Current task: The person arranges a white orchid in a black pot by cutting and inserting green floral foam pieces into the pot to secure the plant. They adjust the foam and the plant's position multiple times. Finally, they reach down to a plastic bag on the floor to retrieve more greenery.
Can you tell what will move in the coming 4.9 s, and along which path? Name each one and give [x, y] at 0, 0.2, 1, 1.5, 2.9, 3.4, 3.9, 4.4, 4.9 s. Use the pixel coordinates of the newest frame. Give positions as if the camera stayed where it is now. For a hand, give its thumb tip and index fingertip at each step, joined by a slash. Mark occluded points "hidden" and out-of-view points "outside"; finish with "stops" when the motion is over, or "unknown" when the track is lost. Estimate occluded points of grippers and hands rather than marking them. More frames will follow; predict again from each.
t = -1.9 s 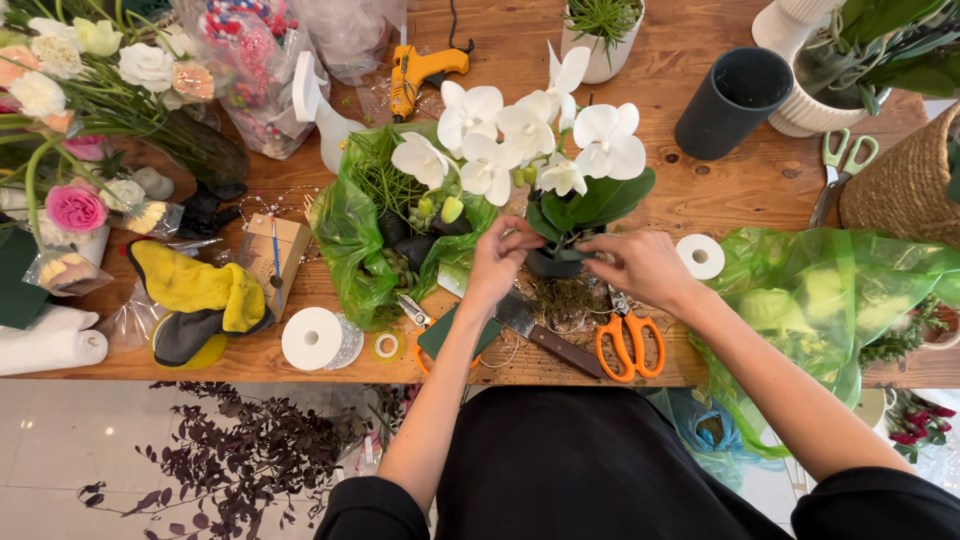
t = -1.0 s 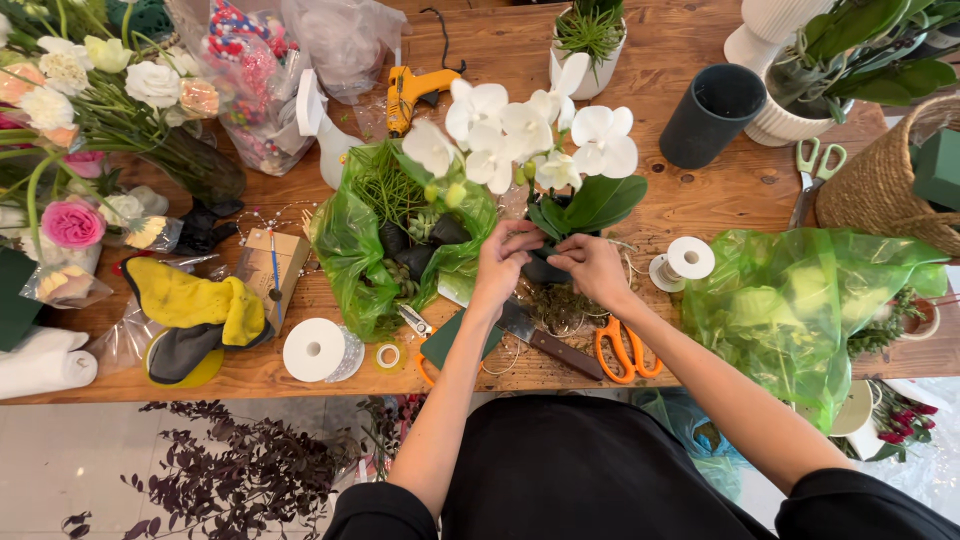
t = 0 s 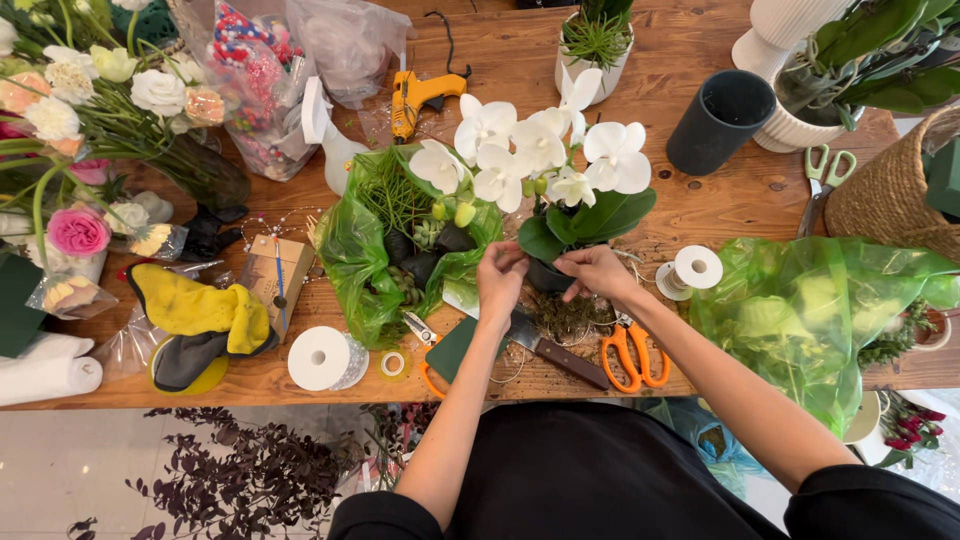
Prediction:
left hand: [529, 267]/[523, 248] [542, 262]/[529, 249] [564, 247]/[534, 238] [559, 252]/[531, 234] [567, 243]/[534, 232] [559, 241]/[531, 230] [553, 248]/[539, 252] [555, 239]/[534, 238] [559, 225]/[538, 225]
right hand: [559, 268]/[554, 266] [556, 268]/[553, 264] [573, 285]/[570, 275] [578, 277]/[563, 270] [576, 269]/[567, 263] [578, 270]/[566, 266] [583, 280]/[572, 273] [594, 288]/[588, 271] [566, 280]/[568, 271]

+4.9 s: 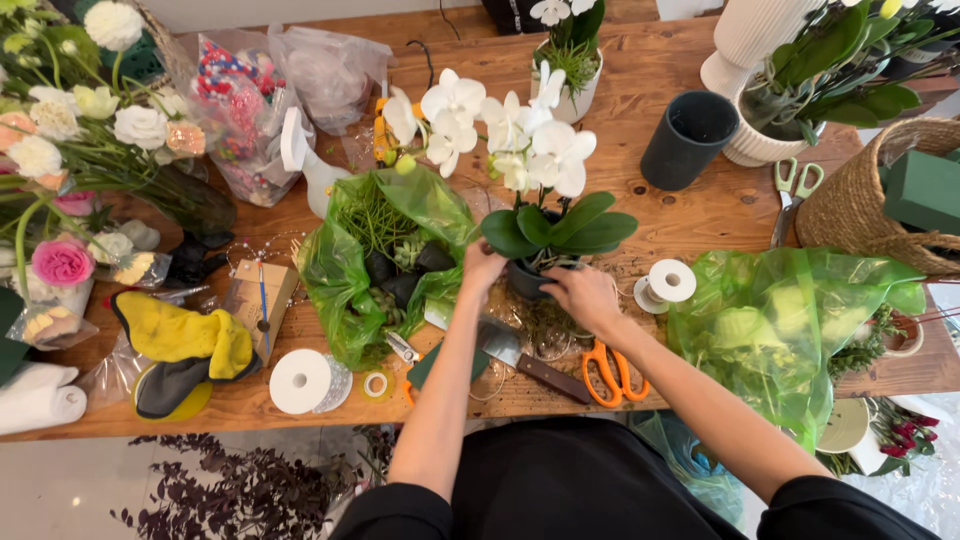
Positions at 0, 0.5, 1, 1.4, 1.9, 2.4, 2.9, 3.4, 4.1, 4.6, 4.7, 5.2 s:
wide knife with wooden handle: [518, 359] [518, 359] [516, 348] [515, 338] [520, 346] [522, 346] [522, 348] [516, 347] [518, 358] stops
green floral foam block: [432, 364] [432, 364] [419, 364] [470, 343] [479, 338] [481, 338] [488, 337] [453, 327] [417, 318] stops
small green floral foam piece: hidden hidden hidden hidden hidden hidden hidden [499, 312] [499, 297] [563, 274] [569, 264] [549, 256]
left hand: [529, 237]/[511, 238] [475, 374]/[444, 339] [434, 409]/[403, 357] [485, 388]/[459, 339] [493, 378]/[471, 343] [496, 375]/[471, 340] [494, 375]/[472, 339] [469, 338]/[454, 311] [499, 322]/[493, 299] [516, 286]/[519, 275] [504, 273]/[508, 256] [509, 249]/[524, 240]
right hand: [539, 291]/[541, 282] [544, 334]/[544, 330] [535, 383]/[540, 363] [549, 363]/[556, 388] [556, 367]/[564, 397] [546, 367]/[559, 398] [538, 366]/[558, 397] [535, 367]/[542, 367] [530, 374]/[541, 364] [560, 300]/[565, 276] [567, 293]/[573, 273] [557, 276]/[556, 260]

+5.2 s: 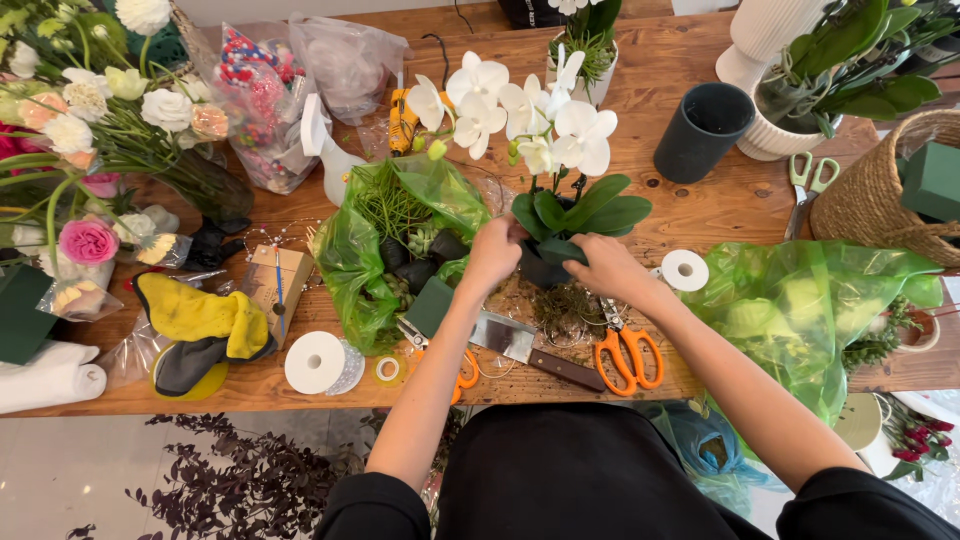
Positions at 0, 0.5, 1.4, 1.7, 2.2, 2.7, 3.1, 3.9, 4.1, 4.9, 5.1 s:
small green floral foam piece: [562, 251] [571, 274] [536, 325] [551, 325] [575, 248] [565, 247] [551, 252] hidden hidden hidden hidden
small green floral foam piece: hidden hidden hidden [506, 323] [498, 311] [490, 299] stops
left hand: [524, 243]/[539, 234] [522, 255]/[521, 227] [525, 332]/[511, 324] [519, 336]/[505, 325] [519, 280]/[528, 259] [515, 276]/[543, 238] [515, 269]/[530, 249] [570, 260]/[542, 231] [570, 262]/[543, 232] [545, 283]/[554, 259] [547, 287]/[553, 263]
right hand: [571, 271]/[569, 255] [580, 295]/[575, 275] [528, 334]/[529, 332] [538, 337]/[540, 333] [575, 270]/[581, 245] [573, 262]/[564, 241] [559, 267]/[555, 252] [562, 262]/[550, 259] stops

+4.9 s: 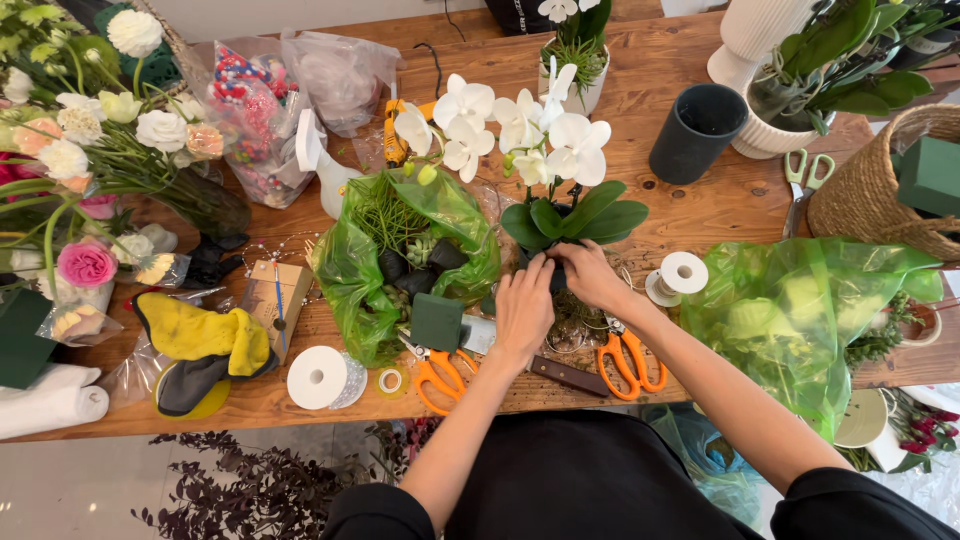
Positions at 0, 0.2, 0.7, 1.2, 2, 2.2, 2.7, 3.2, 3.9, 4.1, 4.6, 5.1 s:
left hand: [545, 289]/[553, 264] [547, 292]/[553, 268] [544, 301]/[543, 261] [521, 279]/[537, 264] [530, 280]/[543, 260] [532, 280]/[545, 259] [527, 273]/[528, 280] [522, 287]/[527, 262] [531, 277]/[543, 258] [530, 276]/[538, 265] [538, 274]/[534, 280] [533, 289]/[532, 289]
right hand: [564, 263]/[545, 262] [568, 264]/[545, 261] [568, 268]/[546, 261] [559, 265]/[556, 268] [557, 262]/[562, 264] [554, 265]/[563, 263] [558, 261]/[567, 264] [555, 262]/[554, 263] stops

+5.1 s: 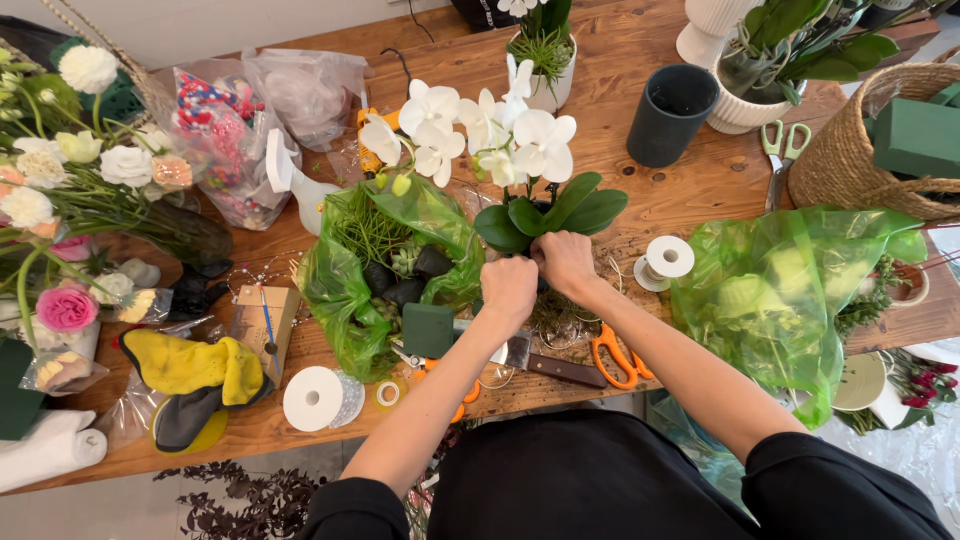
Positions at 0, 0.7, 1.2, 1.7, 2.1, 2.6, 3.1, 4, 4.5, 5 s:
left hand: [522, 288]/[521, 288] [538, 278]/[532, 277] [529, 287]/[528, 284] [528, 284]/[528, 280] [530, 281]/[529, 280] [527, 319]/[524, 296] [504, 303]/[507, 283] [466, 313]/[478, 304] [479, 321]/[488, 312] [497, 290]/[492, 269]
right hand: [537, 256]/[542, 263] [549, 249]/[547, 262] [546, 253]/[545, 266] [539, 256]/[546, 260] [537, 254]/[541, 259] [606, 315]/[602, 315] [626, 388]/[621, 386] [519, 293]/[529, 264] [513, 281]/[529, 262] [509, 276]/[522, 260]

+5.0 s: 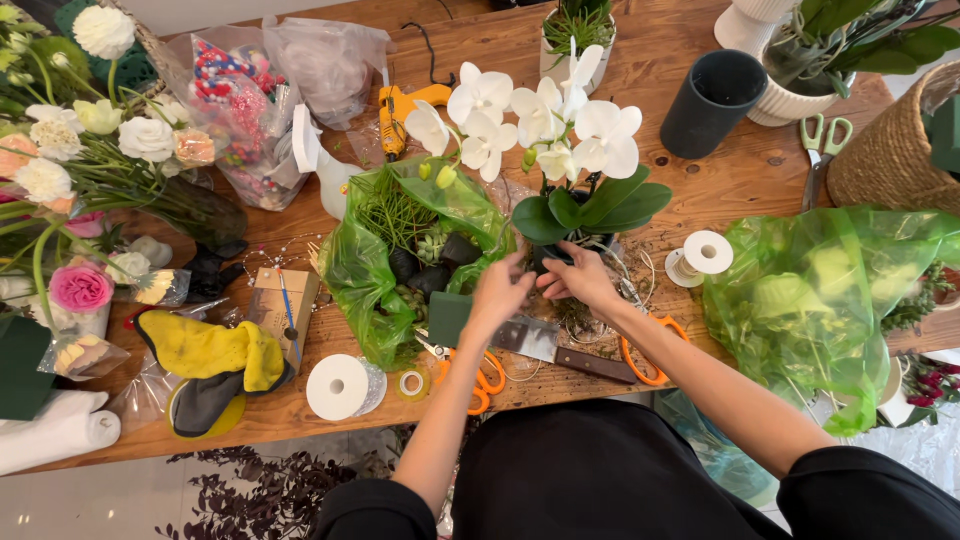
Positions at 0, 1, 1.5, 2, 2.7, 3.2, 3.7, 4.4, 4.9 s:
small green floral foam piece: hidden hidden hidden [568, 277] [583, 260] stops
left hand: [535, 280]/[527, 258] [536, 275]/[527, 257] [512, 316]/[523, 297] [565, 278]/[571, 258] [570, 258]/[592, 237] [581, 250]/[589, 246] [573, 266]/[590, 257] [572, 287]/[589, 260] [570, 283]/[579, 243]
right hand: [547, 267]/[557, 249] [561, 279]/[560, 253] [616, 276]/[594, 252] [632, 265]/[602, 249] [632, 265]/[610, 258] [623, 253]/[616, 260] [621, 254]/[607, 257] [598, 240]/[608, 253] [592, 247]/[600, 249]

